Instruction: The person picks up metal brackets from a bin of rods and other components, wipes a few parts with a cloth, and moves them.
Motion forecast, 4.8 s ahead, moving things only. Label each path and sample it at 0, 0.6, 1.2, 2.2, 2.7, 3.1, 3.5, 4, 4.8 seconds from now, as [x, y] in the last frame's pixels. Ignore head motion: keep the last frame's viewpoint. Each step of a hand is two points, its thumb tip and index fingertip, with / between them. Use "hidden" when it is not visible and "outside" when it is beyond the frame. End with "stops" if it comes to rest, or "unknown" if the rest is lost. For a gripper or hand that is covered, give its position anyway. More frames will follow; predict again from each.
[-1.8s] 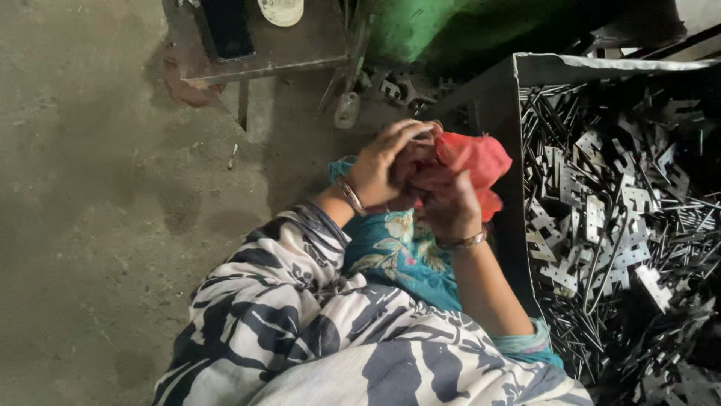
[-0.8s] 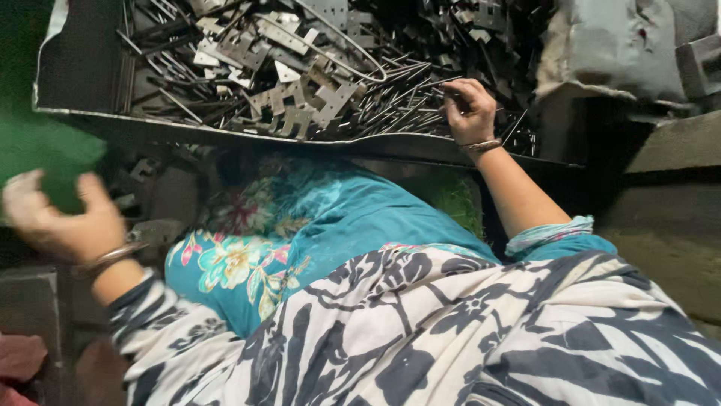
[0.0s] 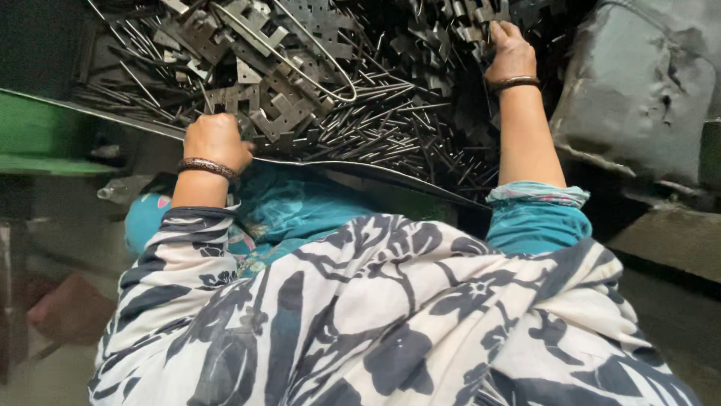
metal hinge bracket: hidden [293, 128] [184, 107] [652, 68] [625, 114] [625, 114] [625, 114] hidden hidden
metal hinge bracket: hidden hidden [422, 124] [655, 68] [638, 118] [638, 118] [638, 118] hidden hidden
metal hinge bracket: hidden hidden hidden hidden [261, 98] [371, 113] [356, 124] [581, 68] [629, 92]
metal hinge bracket: hidden hidden hidden hidden [479, 50] [469, 89] [424, 113] [593, 66] [641, 92]
left hand: [247, 149]/[227, 136] [282, 124]/[268, 118] [180, 96]/[166, 74] [293, 139]/[282, 98] [252, 56]/[263, 55] [361, 101]/[364, 98] [361, 82]/[376, 75] [296, 137]/[277, 122] [327, 120]/[317, 102]
right hand: [493, 65]/[491, 22] [434, 91]/[410, 50] [448, 108]/[448, 87] [690, 61]/[706, 36] [467, 46]/[481, 42] [479, 108]/[478, 92] [445, 126]/[453, 102] [598, 74]/[619, 48] [438, 111]/[425, 88]

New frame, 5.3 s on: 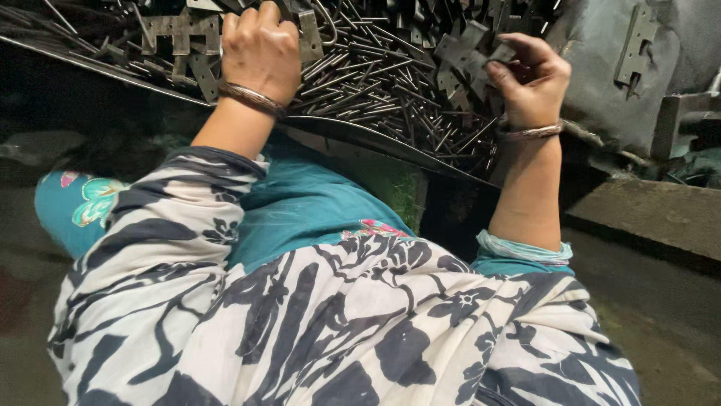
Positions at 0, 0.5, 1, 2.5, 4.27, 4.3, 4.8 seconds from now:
metal hinge bracket: [309, 36] [283, 23] [361, 61] [622, 49] hidden hidden hidden
metal hinge bracket: [473, 56] [500, 59] [358, 69] [633, 50] hidden hidden hidden
metal hinge bracket: hidden hidden hidden [321, 63] [631, 43] [631, 43] hidden
metal hinge bracket: hidden hidden hidden hidden outside [279, 3] [368, 82]
metal hinge bracket: hidden hidden hidden hidden outside outside [466, 54]
left hand: [293, 49]/[286, 48] [288, 36]/[280, 29] [349, 41]/[376, 53] [304, 60]/[297, 61] [274, 4]/outside [292, 16]/outside [341, 82]/[351, 64]
right hand: [484, 67]/[494, 42] [514, 48]/[523, 38] [373, 93]/[367, 42] [431, 2]/[437, 0] outside outside [501, 43]/[516, 20]

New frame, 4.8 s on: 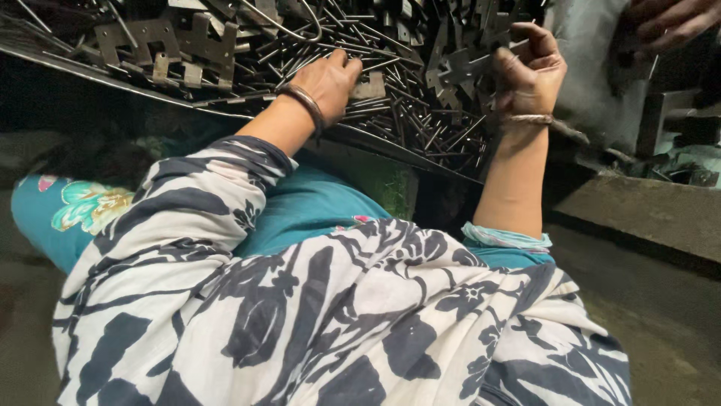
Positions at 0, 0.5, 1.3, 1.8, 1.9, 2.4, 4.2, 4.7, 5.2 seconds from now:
metal hinge bracket: [368, 86] [347, 35] [636, 53] [636, 53] [636, 53] hidden hidden hidden hidden
metal hinge bracket: [471, 63] [360, 51] [647, 55] [647, 55] [647, 55] hidden hidden hidden hidden
metal hinge bracket: hidden hidden hidden outside outside [379, 7] [635, 54] hidden hidden
metal hinge bracket: hidden hidden hidden hidden outside [539, 22] [648, 55] hidden hidden
metal hinge bracket: hidden hidden hidden hidden hidden hidden hidden [326, 25] [230, 40]
metal hinge bracket: hidden hidden hidden hidden hidden hidden outside [498, 37] [412, 89]
left hand: [339, 85]/[350, 67] [369, 43]/[384, 36] [245, 56]/[211, 27] outside outside [377, 32]/[380, 24] outside outside/[339, 5] outside
right hand: [499, 50]/[515, 28] [387, 71]/[395, 14] [569, 25]/outside outside [441, 13]/outside [529, 34]/[549, 5] outside [480, 59]/[496, 23] [416, 101]/[418, 84]

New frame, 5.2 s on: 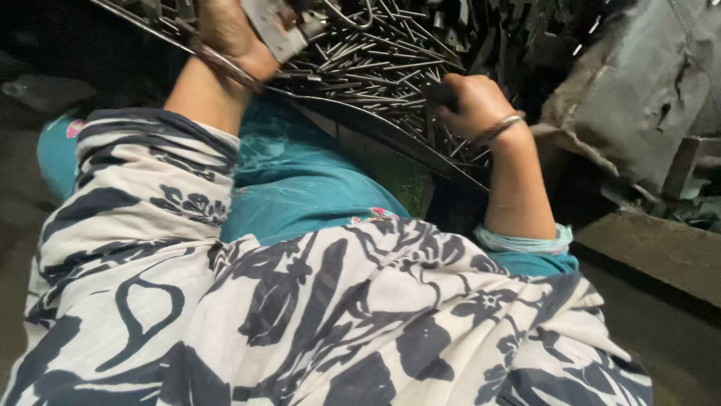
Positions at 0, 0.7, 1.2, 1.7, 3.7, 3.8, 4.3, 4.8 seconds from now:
metal hinge bracket: [274, 25] [521, 67] [670, 92] [670, 92] hidden hidden hidden hidden
metal hinge bracket: [442, 96] [573, 95] [681, 94] [681, 94] hidden hidden hidden hidden
metal hinge bracket: hidden hidden hidden [360, 21] hidden hidden [688, 86] hidden
metal hinge bracket: hidden hidden hidden [498, 73] hidden hidden [702, 92] hidden
metal hinge bracket: hidden hidden hidden hidden hidden hidden outside [399, 77]
metal hinge bracket: hidden hidden hidden hidden hidden hidden [510, 74] [484, 82]
left hand: outside [316, 72]/[320, 69] [318, 48]/[320, 49] outside [329, 56]/[356, 10] [346, 55]/[353, 38] outside [388, 61]/[386, 58]
right hand: [442, 109]/[446, 92] [708, 77]/outside [495, 61]/[516, 56] [513, 71]/[506, 61] [653, 93]/[647, 102] [641, 86]/[640, 90] [487, 128]/[505, 74] [505, 109]/[517, 68]

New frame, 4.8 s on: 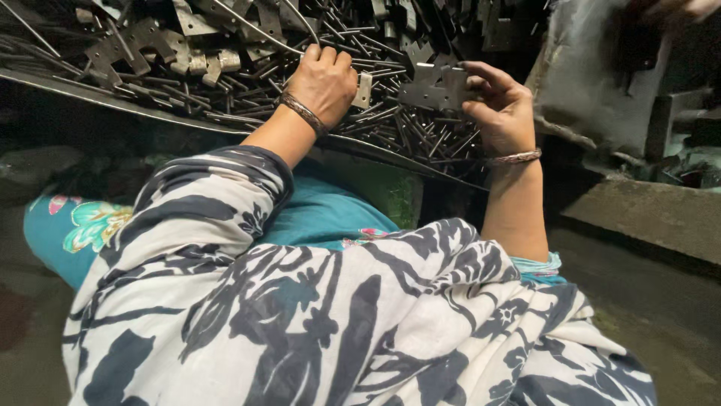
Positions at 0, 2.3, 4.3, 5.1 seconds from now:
metal hinge bracket: [362, 90] [623, 61] hidden hidden
metal hinge bracket: [436, 87] [635, 62] hidden hidden
metal hinge bracket: hidden hidden [672, 70] [625, 53]
metal hinge bracket: hidden [494, 38] [681, 70] [636, 54]
metal hinge bracket: hidden hidden [334, 84] [231, 44]
right hand: [465, 107]/[467, 66] [468, 56]/[480, 19] [686, 65]/[682, 76] [428, 73]/[429, 46]

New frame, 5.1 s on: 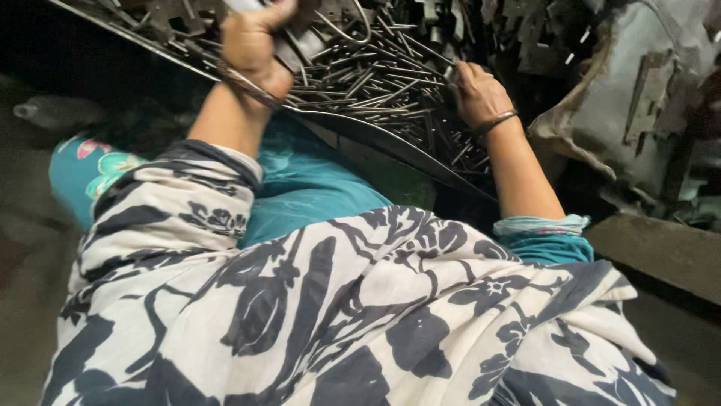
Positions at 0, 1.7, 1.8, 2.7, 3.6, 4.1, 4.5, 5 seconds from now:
U-shaped metal rod: [344, 23] [344, 23] [344, 23] hidden outside outside outside outside
metal hinge bracket: [287, 32] [680, 96] [680, 96] [680, 96] hidden hidden hidden hidden
metal hinge bracket: [452, 74] [691, 98] [691, 98] [691, 98] hidden hidden hidden hidden
metal hinge bracket: hidden outside [313, 4] [346, 63] [658, 93] stops
metal hinge bracket: hidden hidden hidden [397, 46] [668, 96] stops
metal hinge bracket: hidden hidden hidden hidden [560, 63] [484, 52] [584, 76] [686, 100]
left hand: [281, 3]/outside outside [323, 19]/[309, 0] [337, 23]/[368, 20] [284, 28]/[280, 19] [271, 2]/outside [341, 51]/[333, 26] outside

